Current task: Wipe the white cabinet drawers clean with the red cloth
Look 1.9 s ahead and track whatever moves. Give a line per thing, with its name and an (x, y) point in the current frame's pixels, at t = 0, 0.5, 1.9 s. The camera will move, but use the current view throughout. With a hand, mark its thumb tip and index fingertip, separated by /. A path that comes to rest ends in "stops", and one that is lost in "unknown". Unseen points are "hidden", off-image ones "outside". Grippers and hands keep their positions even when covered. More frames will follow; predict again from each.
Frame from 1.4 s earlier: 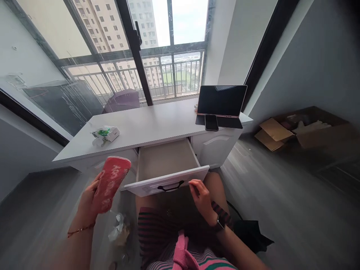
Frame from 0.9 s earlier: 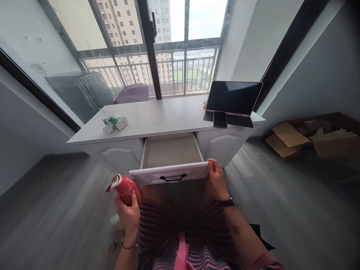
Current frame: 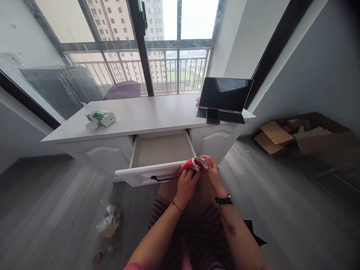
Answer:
red cloth with white pattern: (192, 165) (183, 178) (189, 165)
left hand: (194, 177)/(199, 172) (183, 187)/(186, 183) (192, 176)/(195, 175)

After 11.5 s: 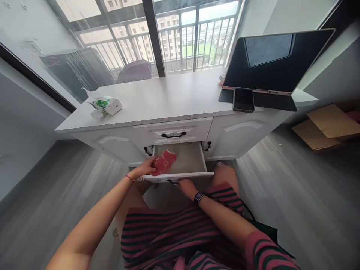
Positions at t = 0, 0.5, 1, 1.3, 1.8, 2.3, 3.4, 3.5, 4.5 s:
red cloth with white pattern: (164, 162) (144, 194) (175, 177) (191, 169) (195, 173) (160, 173) (169, 169) (165, 169) hidden
white drawer with black handle: (176, 178) (176, 169) (177, 168) (176, 167) (178, 166) (177, 166) (177, 165) (178, 165) (175, 160)
left hand: (155, 171)/(162, 162) (138, 196)/(139, 196) unknown
right hand: (177, 184)/(178, 184) (188, 164)/(187, 163) (203, 155)/(203, 161) (204, 153)/(203, 160) (204, 153)/(203, 160) (201, 153)/(202, 161) (200, 151)/(203, 160) (200, 151)/(202, 160) (175, 165)/(178, 166)

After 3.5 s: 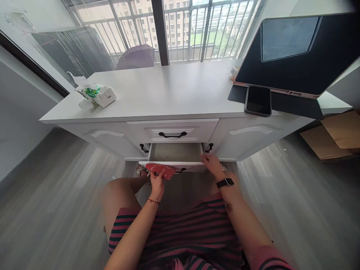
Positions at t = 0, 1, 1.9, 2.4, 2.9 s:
red cloth with white pattern: (161, 171) hidden (144, 170) (155, 185) (148, 251)
white drawer with black handle: (175, 167) (172, 160) (174, 147) stops
right hand: (201, 154)/(202, 164) (172, 165)/(175, 166) (172, 151)/(173, 150) (159, 191)/(166, 172) (150, 263)/(158, 219)

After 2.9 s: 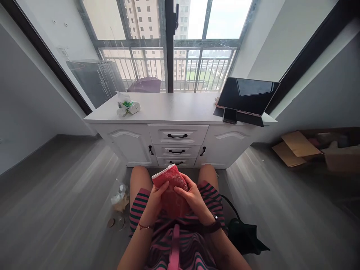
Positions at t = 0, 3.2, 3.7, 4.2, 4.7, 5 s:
red cloth with white pattern: (171, 189) (207, 168) (198, 163) (190, 157) (183, 153) (182, 153)
white drawer with black handle: (177, 134) (177, 134) (177, 137) (177, 156) (177, 162) (177, 164)
left hand: (168, 183)/(168, 178) (170, 144)/(169, 143) (177, 139)/(174, 141) (175, 158)/(175, 157) (174, 163)/(176, 164) (175, 163)/(177, 164)
right hand: (175, 188)/(176, 172) (210, 169)/(205, 164) unknown

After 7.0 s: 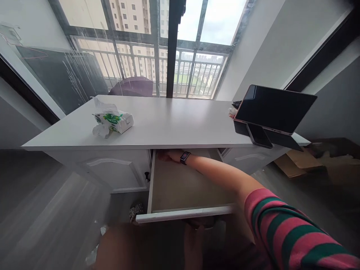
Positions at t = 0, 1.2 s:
red cloth with white pattern: (163, 155) (201, 182)
right hand: (164, 155)/(164, 160) (209, 183)/(198, 180)

